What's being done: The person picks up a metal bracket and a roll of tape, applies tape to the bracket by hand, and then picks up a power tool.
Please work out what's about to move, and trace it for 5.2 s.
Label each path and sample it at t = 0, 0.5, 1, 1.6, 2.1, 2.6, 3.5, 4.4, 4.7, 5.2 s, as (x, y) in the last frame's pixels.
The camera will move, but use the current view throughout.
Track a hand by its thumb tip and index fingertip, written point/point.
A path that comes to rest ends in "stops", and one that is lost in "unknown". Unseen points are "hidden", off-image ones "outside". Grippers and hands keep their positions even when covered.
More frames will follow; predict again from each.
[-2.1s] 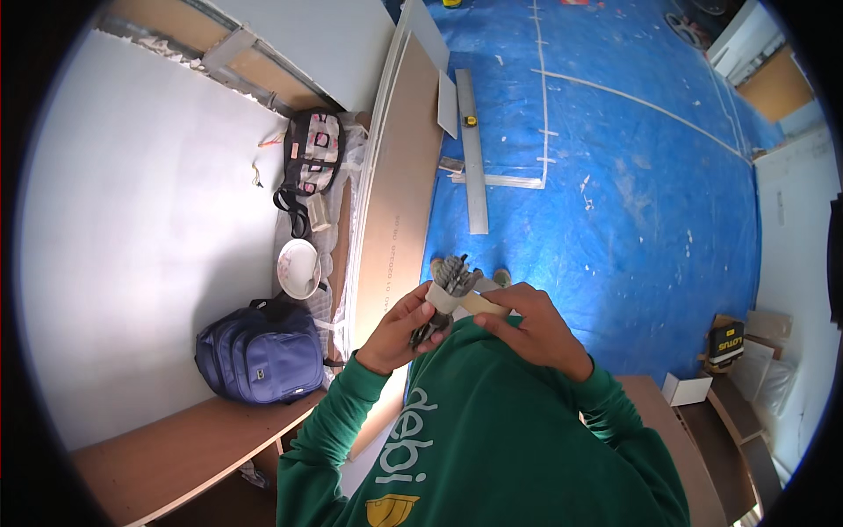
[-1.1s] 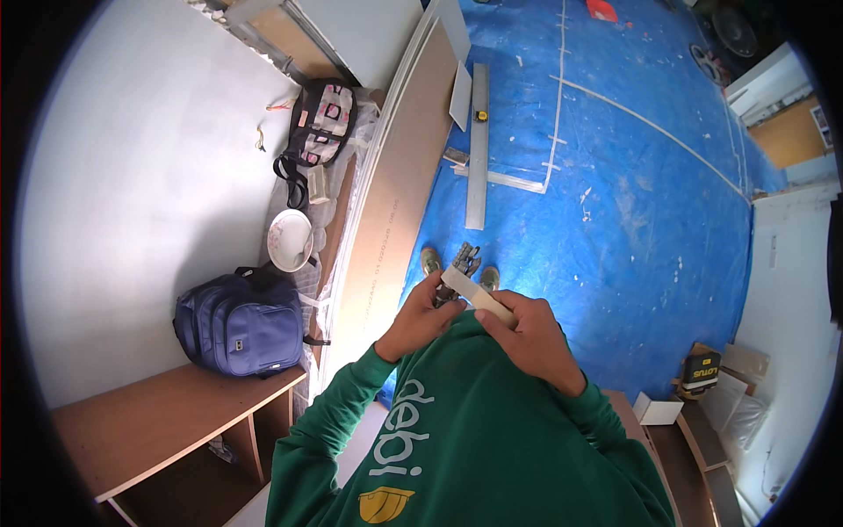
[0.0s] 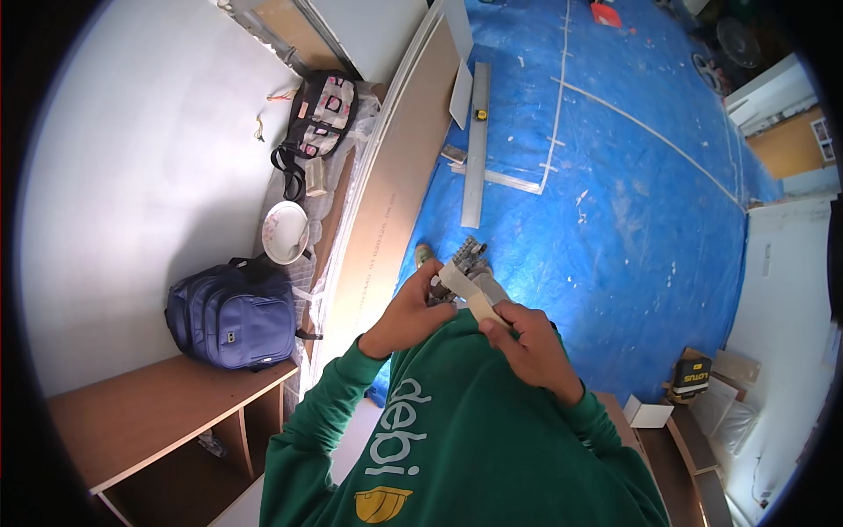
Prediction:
bundle of metal drill bits: (456, 273) (485, 319) (493, 341) (484, 289) (491, 252) (489, 261) (478, 274) (482, 296) (489, 284) (486, 253)
roll of beige masking tape: (489, 300) (491, 336) (489, 291) (479, 250) (518, 275) (519, 310) (502, 285) (490, 239) (492, 239) (537, 290)
left hand: (449, 313)/(459, 279) (464, 350)/(472, 321) (470, 358)/(477, 338) (480, 309)/(472, 299) (491, 274)/(491, 264) (480, 253)/(487, 270) (464, 254)/(471, 294) (481, 313)/(471, 298) (486, 298)/(484, 280) (482, 271)/(491, 256)
right hand: (487, 325)/(488, 326) (501, 360)/(479, 334) (593, 261)/(473, 268) (536, 246)/(472, 245) (541, 282)/(518, 285) (518, 318)/(509, 315) (497, 297)/(490, 296) (545, 254)/(484, 225) (534, 277)/(482, 233) (562, 293)/(525, 283)

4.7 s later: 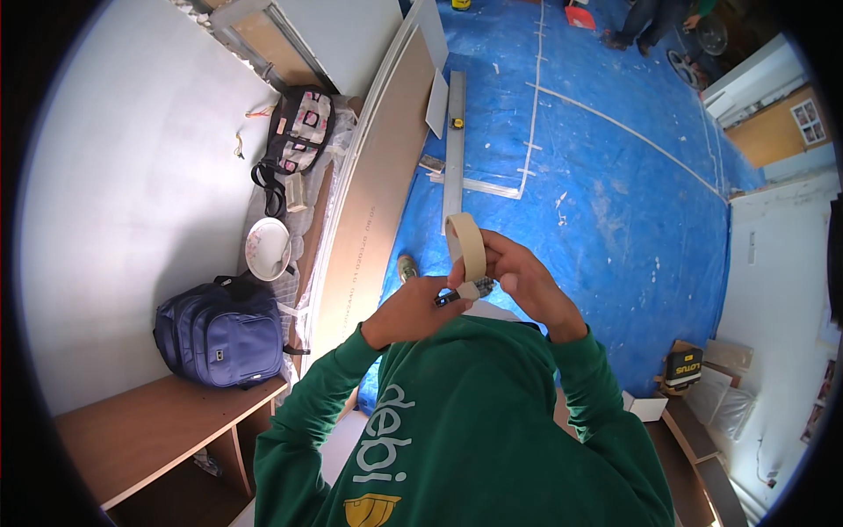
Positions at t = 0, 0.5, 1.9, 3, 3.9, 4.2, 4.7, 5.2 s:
bundle of metal drill bits: (468, 291) (463, 261) (433, 272) (427, 284) (419, 285) (424, 276) (435, 279) (428, 302)
roll of beige masking tape: (465, 246) (514, 294) (493, 276) (470, 278) (462, 275) (468, 261) (466, 271) (455, 294)
left hand: (466, 305)/(463, 287) (460, 278)/(468, 263) (430, 262)/(442, 277) (433, 277)/(447, 277) (418, 273)/(436, 273) (435, 270)/(432, 255) (430, 270)/(439, 259) (435, 298)/(439, 295)
right hand: (507, 281)/(456, 241) (538, 295)/(502, 288) (475, 304)/(489, 289) (446, 285)/(454, 278) (459, 284)/(452, 281) (455, 279)/(464, 269) (449, 288)/(462, 250) (447, 300)/(452, 277)

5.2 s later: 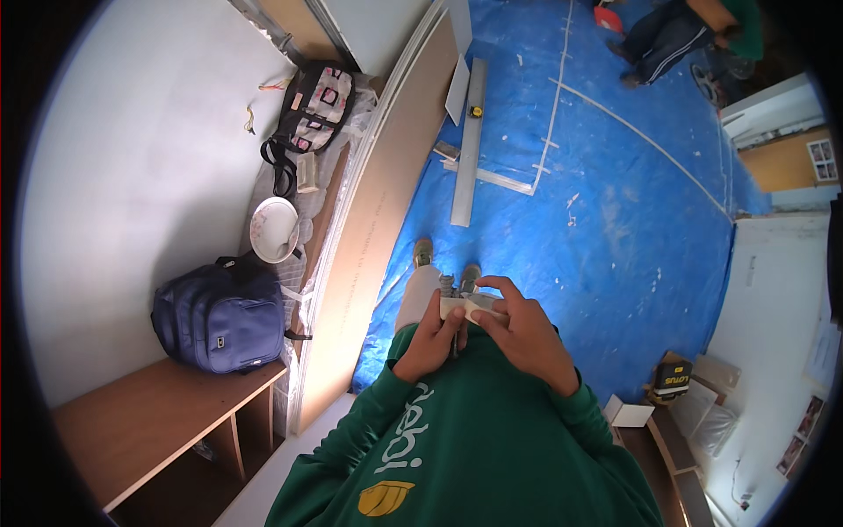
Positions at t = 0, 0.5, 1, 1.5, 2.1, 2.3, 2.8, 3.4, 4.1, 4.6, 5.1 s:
bundle of metal drill bits: (452, 310) (413, 255) (369, 199) (333, 165) (337, 161) (368, 204) (352, 260) (331, 238) (154, 234) (149, 272) (236, 309)
roll of beige masking tape: (486, 308) (461, 256) (431, 208) (408, 187) (430, 179) (432, 208) (422, 266) (402, 261) (146, 195) (197, 185) (290, 195)
left hand: (460, 307)/(463, 302) (423, 257)/(421, 245) (373, 201)/(393, 174) (339, 177)/(353, 154) (333, 132)/(349, 140) (364, 168)/(389, 188) (361, 243)/(374, 269) (343, 234)/(349, 239) (110, 323)/(98, 301) (112, 323)/(108, 315) (242, 295)/(242, 302)
right hand: (478, 315)/(483, 290) (443, 266)/(450, 256) (395, 214)/(408, 185) (364, 202)/(372, 163) (390, 165)/(401, 160) (404, 189)/(414, 192) (398, 255)/(404, 256) (377, 252)/(386, 243) (143, 382)/(147, 343) (203, 206)/(191, 175) (277, 195)/(280, 190)

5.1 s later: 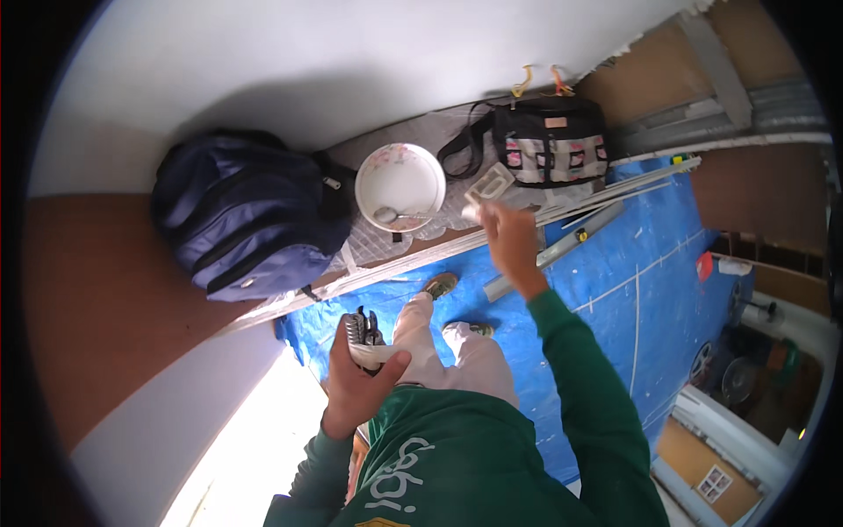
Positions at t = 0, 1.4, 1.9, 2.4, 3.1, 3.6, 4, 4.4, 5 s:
bundle of metal drill bits: (365, 347) (548, 382) (531, 369) (531, 331) (572, 354) (541, 383) (589, 405) (625, 404) (692, 404)
roll of beige masking tape: (477, 211) (464, 137) (464, 137) (464, 137) (464, 137) (464, 137) (464, 137) (464, 137) hidden
small translucent plastic case: (491, 184) (491, 184) (491, 184) (491, 184) (491, 184) (491, 184) (463, 170) (475, 216) (650, 283)
left hand: (403, 357)/(377, 341) (540, 348)/(542, 322) (541, 362)/(542, 350) (552, 298)/(548, 295) (590, 349)/(597, 339) (501, 215)/(488, 189) (459, 185)/(458, 153) (475, 235)/(472, 197) (645, 295)/(654, 268)
right hand: (482, 214)/(486, 207) (566, 384)/(541, 361) (530, 371)/(504, 362) (599, 400)/(595, 375) (591, 374)/(595, 354) (534, 391)/(528, 381) (594, 410)/(581, 395) (626, 414)/(624, 401) (697, 407)/(697, 396)

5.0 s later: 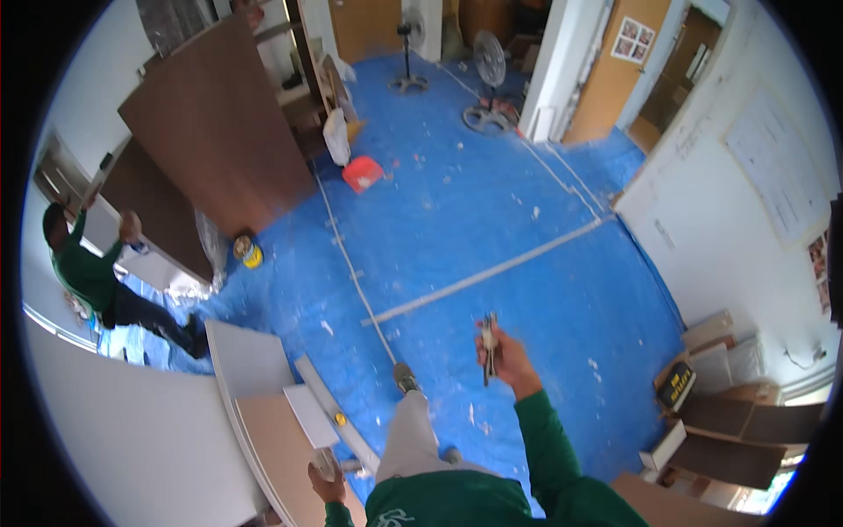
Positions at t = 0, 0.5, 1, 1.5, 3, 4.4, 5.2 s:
bundle of metal drill bits: (489, 345) (492, 240) (492, 188) (453, 69) (462, 10) (512, 10) (524, 6)
small translucent plastic case: (325, 465) (328, 254) hidden hidden (454, 8) (505, 8) (516, 3)
left hand: (339, 471)/(309, 463) (337, 262)/(328, 249) (359, 199)/(362, 183) (372, 107)/(375, 100) (449, 13)/(455, 13) (501, 0)/(503, 2) outside/(492, 1)
right hand: (498, 326)/(477, 327) (521, 356)/(523, 364) (482, 185)/(491, 191) (454, 63)/(453, 65) (455, 8)/(461, 12) (503, 7)/(511, 13) (517, 3)/(523, 9)

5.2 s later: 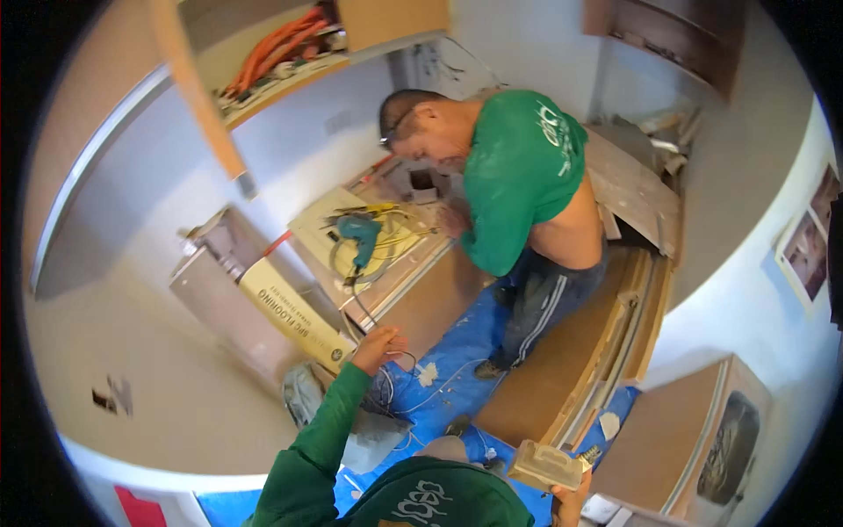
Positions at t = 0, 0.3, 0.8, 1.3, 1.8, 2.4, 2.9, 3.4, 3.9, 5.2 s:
bundle of metal drill bits: (584, 462) (566, 468) (558, 467) (549, 467) (541, 486) (526, 460) (498, 430) (475, 437) (509, 488) outside
small translucent plastic case: (547, 468) (529, 464) (519, 464) (510, 463) (502, 476) (487, 466) (463, 444) (442, 454) (473, 502) outside
black Makita power tool case: hidden hidden hidden (474, 294) (463, 320) (435, 369) (415, 391) (414, 396) (428, 424) outside
left hand: (392, 332)/(398, 332) (414, 288)/(415, 281) (424, 249)/(423, 241) (462, 277)/(448, 262) (451, 320)/(452, 304) (418, 370)/(413, 350) (397, 397)/(393, 379) (396, 404)/(393, 393) (405, 433)/(406, 419) outside
right hand: (554, 487)/(576, 459) (534, 485)/(564, 463) unknown

